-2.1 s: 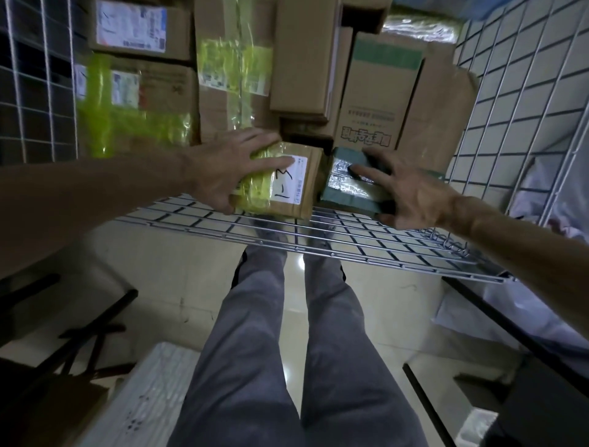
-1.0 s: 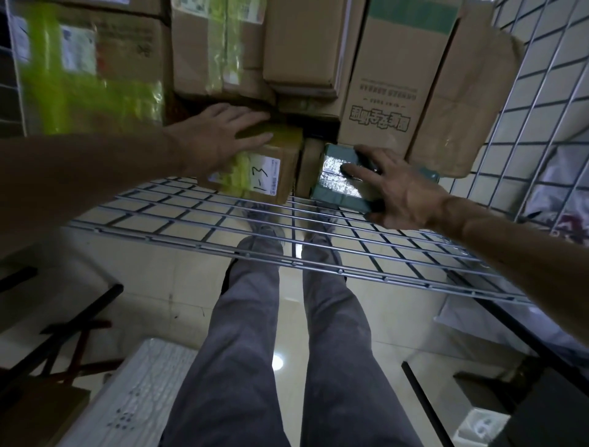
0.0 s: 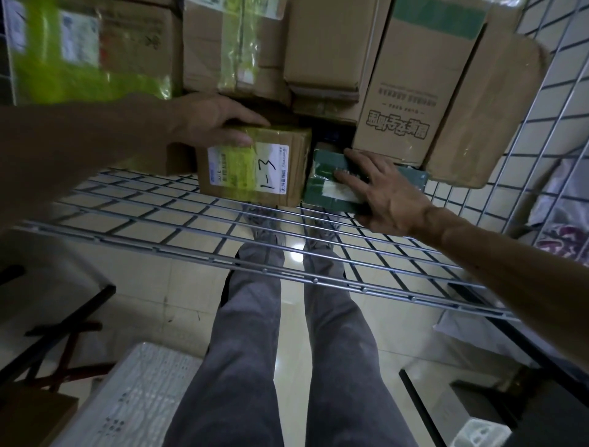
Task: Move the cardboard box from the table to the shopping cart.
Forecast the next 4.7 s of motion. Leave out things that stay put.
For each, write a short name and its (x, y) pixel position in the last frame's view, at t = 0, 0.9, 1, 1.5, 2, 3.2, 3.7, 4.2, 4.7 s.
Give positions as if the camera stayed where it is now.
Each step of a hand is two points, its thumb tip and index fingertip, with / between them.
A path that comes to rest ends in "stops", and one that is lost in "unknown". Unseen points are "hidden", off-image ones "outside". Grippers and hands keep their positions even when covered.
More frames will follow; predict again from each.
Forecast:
small yellow-taped box marked 1-3: (253, 166) (254, 169) (253, 168) (259, 169) (256, 166) (236, 156) stops
left hand: (248, 140)/(265, 122) (258, 138)/(261, 132) (251, 144)/(254, 129) (264, 194)/(280, 125) (263, 193)/(281, 123) unknown
right hand: (357, 221)/(341, 171) (354, 217)/(341, 166) (350, 217)/(337, 168) (346, 215)/(336, 172) (358, 206)/(343, 172) unknown

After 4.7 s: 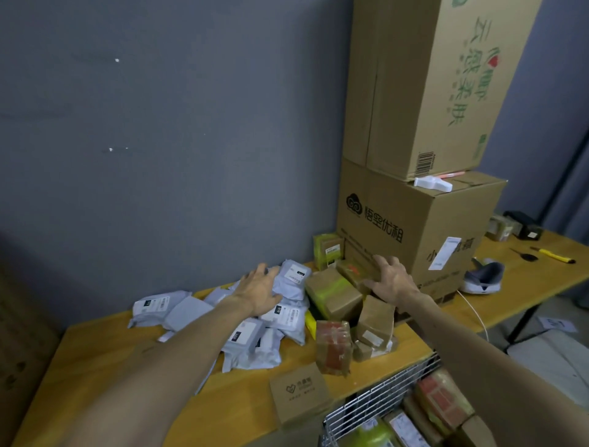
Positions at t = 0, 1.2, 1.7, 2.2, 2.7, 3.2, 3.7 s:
cardboard box with yellow tape band: (332, 294) (330, 289) (328, 285) (325, 257) (322, 228) (348, 248) (475, 325)
left hand: (281, 294)/(276, 268) (334, 316)/(324, 284) (339, 306)/(320, 276) (331, 285)/(317, 248) (323, 269)/(311, 218) (342, 302)/(339, 233) (447, 384)/(458, 301)
right hand: (363, 278)/(376, 255) (348, 309)/(340, 275) (343, 307)/(338, 274) (340, 286)/(339, 249) (334, 264)/(339, 223) (357, 298)/(377, 249) (467, 396)/(518, 332)

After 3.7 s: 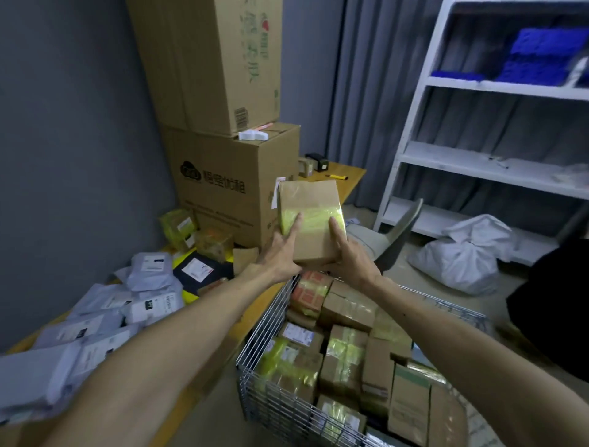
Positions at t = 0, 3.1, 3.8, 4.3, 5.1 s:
cardboard box with yellow tape band: (312, 221) (461, 371) (477, 393) (477, 393) hidden
left hand: (309, 268)/(299, 211) (446, 376)/(443, 347) (441, 341)/(422, 314) (354, 318)/(334, 288) (224, 309)/(206, 279)
right hand: (320, 269)/(333, 215) (465, 390)/(465, 372) (468, 343)/(466, 319) (396, 305)/(390, 273) (276, 275)/(275, 244)

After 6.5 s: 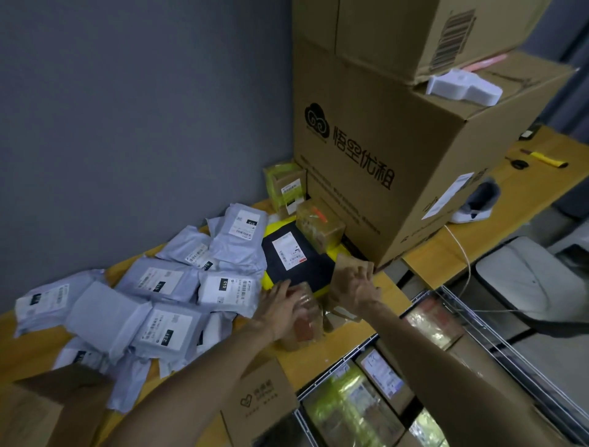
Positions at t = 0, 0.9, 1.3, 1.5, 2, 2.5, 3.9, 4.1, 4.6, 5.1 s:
small box with red tape: (300, 316) (281, 292) (279, 291) (280, 289) (279, 292) (298, 336) outside outside outside outside
small plain brown box: (352, 281) (350, 283) (354, 284) (364, 282) (392, 298) (444, 388) outside outside outside outside
left hand: (302, 305)/(302, 285) (314, 297)/(287, 272) (306, 297)/(289, 269) (309, 298)/(293, 268) (313, 310)/(296, 266) (331, 365)/(325, 310) outside outside outside/(498, 446) outside/(486, 437)
right hand: (337, 289)/(350, 268) (328, 289)/(343, 263) (338, 297)/(348, 268) (348, 296)/(359, 270) (374, 316)/(388, 281) (412, 405)/(446, 370) outside outside outside outside

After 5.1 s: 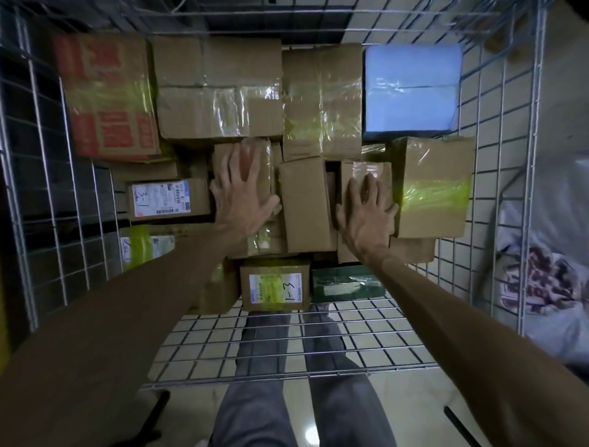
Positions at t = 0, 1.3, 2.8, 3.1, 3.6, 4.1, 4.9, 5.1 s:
small plain brown box: (365, 208) (336, 239) (336, 239) hidden hidden hidden hidden hidden
left hand: (274, 197)/(256, 148) (265, 223)/(241, 174) unknown
right hand: (339, 203)/(355, 177) (361, 233)/(376, 193) unknown

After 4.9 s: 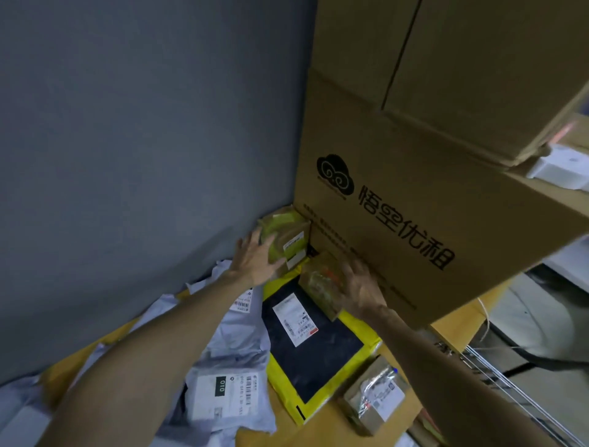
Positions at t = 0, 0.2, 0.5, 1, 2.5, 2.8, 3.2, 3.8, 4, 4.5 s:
yellow-taped box with white labels: (285, 240) (285, 240) (286, 241) (280, 244) (246, 327) (247, 325) (242, 329) (242, 330) (243, 324) (260, 331)
small taped box with orange mark: (327, 285) (325, 284) (325, 282) (324, 288) (317, 330) (336, 327) (324, 333) (318, 333) (325, 324) (375, 332)
left hand: (285, 255)/(274, 229) (289, 246)/(279, 222) (292, 248)/(276, 217) (284, 247)/(273, 216) (271, 323)/(237, 295) (277, 336)/(264, 297) (276, 356)/(265, 305) (261, 359)/(260, 313) (264, 350)/(259, 306) (308, 383)/(294, 314)
right hand: (327, 278)/(340, 255) (319, 277)/(329, 255) (317, 293)/(326, 271) (321, 305)/(327, 270) (309, 368)/(311, 323) (327, 365)/(334, 321) (314, 362)/(322, 319) (303, 364)/(314, 328) (311, 351)/(321, 317) (379, 396)/(386, 343)

